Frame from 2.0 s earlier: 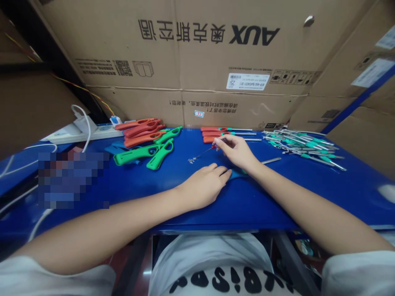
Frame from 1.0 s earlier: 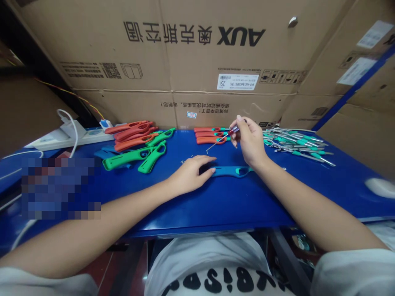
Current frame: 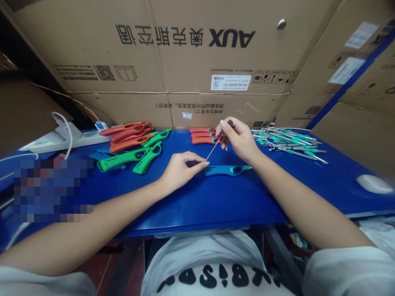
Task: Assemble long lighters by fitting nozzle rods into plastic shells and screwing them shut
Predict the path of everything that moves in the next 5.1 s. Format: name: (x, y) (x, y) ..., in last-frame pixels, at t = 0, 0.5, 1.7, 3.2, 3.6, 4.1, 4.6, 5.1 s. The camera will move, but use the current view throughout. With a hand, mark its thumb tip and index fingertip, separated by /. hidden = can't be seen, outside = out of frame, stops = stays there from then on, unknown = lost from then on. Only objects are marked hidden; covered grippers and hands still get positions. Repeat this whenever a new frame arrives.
small red-handled screwdriver: (218, 141) (213, 141) (208, 148) (208, 151) stops
left hand: (210, 163)/(208, 164) (213, 168)/(211, 169) (209, 177)/(212, 168) (211, 177)/(210, 171) (211, 177)/(213, 170) stops
right hand: (221, 120)/(221, 133) (211, 140)/(203, 120) (207, 150)/(200, 136) (209, 145)/(196, 135) (209, 144)/(197, 135) (204, 151)/(198, 142) (204, 150)/(204, 146) (208, 145)/(197, 137)

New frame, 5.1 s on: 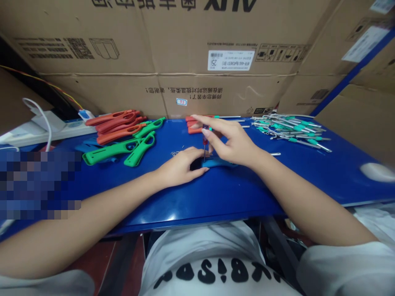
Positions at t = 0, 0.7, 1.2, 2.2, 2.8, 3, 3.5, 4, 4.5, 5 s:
right hand: (204, 134)/(191, 124) (198, 141)/(194, 134) (204, 134)/(190, 127) (204, 135)/(192, 131) (199, 142)/(199, 139) (203, 138)/(191, 136) (205, 136)/(190, 135) (205, 141)/(190, 139) (203, 135)/(194, 131) (204, 137)/(192, 132)

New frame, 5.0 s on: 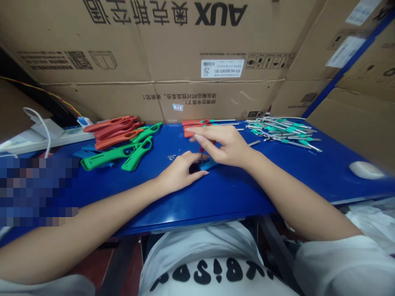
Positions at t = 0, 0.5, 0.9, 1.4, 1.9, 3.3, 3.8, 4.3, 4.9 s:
small red-handled screwdriver: (202, 148) (200, 147) (202, 148) (217, 128) (259, 113) (264, 113) (262, 119) (256, 130) (252, 130)
blue long lighter: (214, 162) (215, 161) (214, 161) (218, 161) (217, 159) (205, 119) stops
left hand: (208, 172)/(207, 164) (207, 173)/(206, 164) (207, 173)/(207, 164) (202, 173)/(208, 158) (196, 165)/(204, 155) (189, 122)/(188, 118) (189, 121)/(188, 120) (190, 119)/(187, 118) (171, 124)/(166, 108)
right hand: (196, 141)/(186, 137) (199, 137)/(184, 135) (193, 142)/(192, 142) (211, 113)/(217, 118) (254, 117)/(257, 118) (258, 116)/(259, 116) (256, 122)/(257, 123) (251, 135)/(253, 135) (246, 135)/(248, 129)

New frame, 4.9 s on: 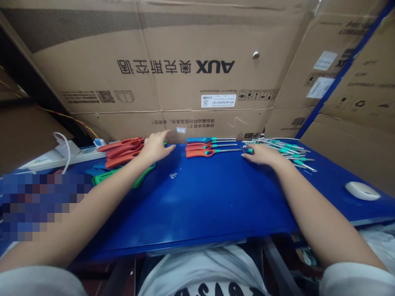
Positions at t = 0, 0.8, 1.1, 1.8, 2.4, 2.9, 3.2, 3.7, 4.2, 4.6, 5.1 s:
small red-handled screwdriver: (249, 150) (246, 147) (242, 147) (244, 156) stops
green lighter shell half: (142, 176) (142, 174) (155, 155) (205, 180) (212, 157) (217, 196) (214, 195) (210, 192) (210, 189) stops
green lighter shell half: hidden hidden (157, 158) (207, 183) (208, 180) (204, 181) (207, 177) stops
left hand: (175, 145)/(171, 131) (152, 175)/(152, 164) (159, 161)/(157, 159) (201, 186)/(203, 173) (201, 180)/(193, 151) (195, 190)/(198, 188) (197, 182)/(199, 181) (199, 200)/(197, 192) (197, 196)/(197, 188) (197, 195)/(197, 188) unknown
right hand: (243, 155)/(246, 149) (239, 150)/(240, 145) (234, 149)/(234, 144) (216, 191)/(224, 183) (219, 157)/(225, 158) (222, 194)/(230, 190) (226, 167)/(233, 170) (284, 158)/(281, 158) (275, 161)/(279, 158) (276, 155)/(279, 153) (275, 160)/(275, 158)

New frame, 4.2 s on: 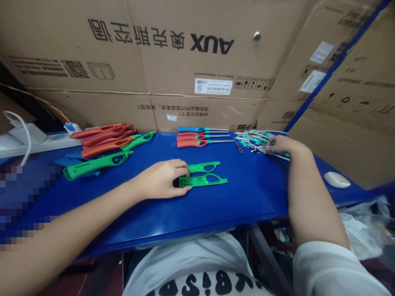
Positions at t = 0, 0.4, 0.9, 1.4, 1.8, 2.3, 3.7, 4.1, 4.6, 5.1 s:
right hand: (265, 152)/(268, 150) (266, 146)/(268, 145) (264, 151)/(265, 149) (262, 139)/(267, 140) (252, 145)/(260, 144) (255, 138)/(257, 139) (247, 147)/(251, 144) (242, 150)/(244, 149) (251, 138)/(253, 139) (239, 151)/(243, 149)

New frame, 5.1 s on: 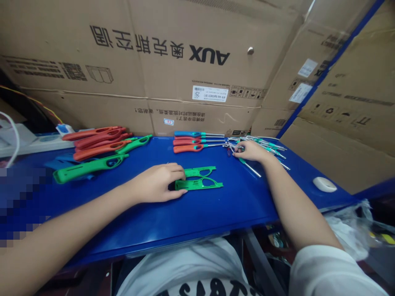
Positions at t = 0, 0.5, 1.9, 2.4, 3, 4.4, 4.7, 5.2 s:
metal nozzle rod with wires: (249, 166) (250, 158) (215, 164) (221, 180) (222, 182) (218, 184) stops
left hand: (185, 190)/(184, 184) (185, 190)/(184, 185) (195, 172)/(194, 156) (194, 176)/(195, 177) (192, 182)/(198, 181) (192, 182)/(196, 184) stops
right hand: (234, 156)/(238, 154) (237, 151)/(238, 149) (213, 168)/(211, 167) (219, 183)/(218, 181) (220, 184)/(219, 185) (210, 190)/(208, 184) (206, 190)/(209, 185) (206, 189)/(211, 187)

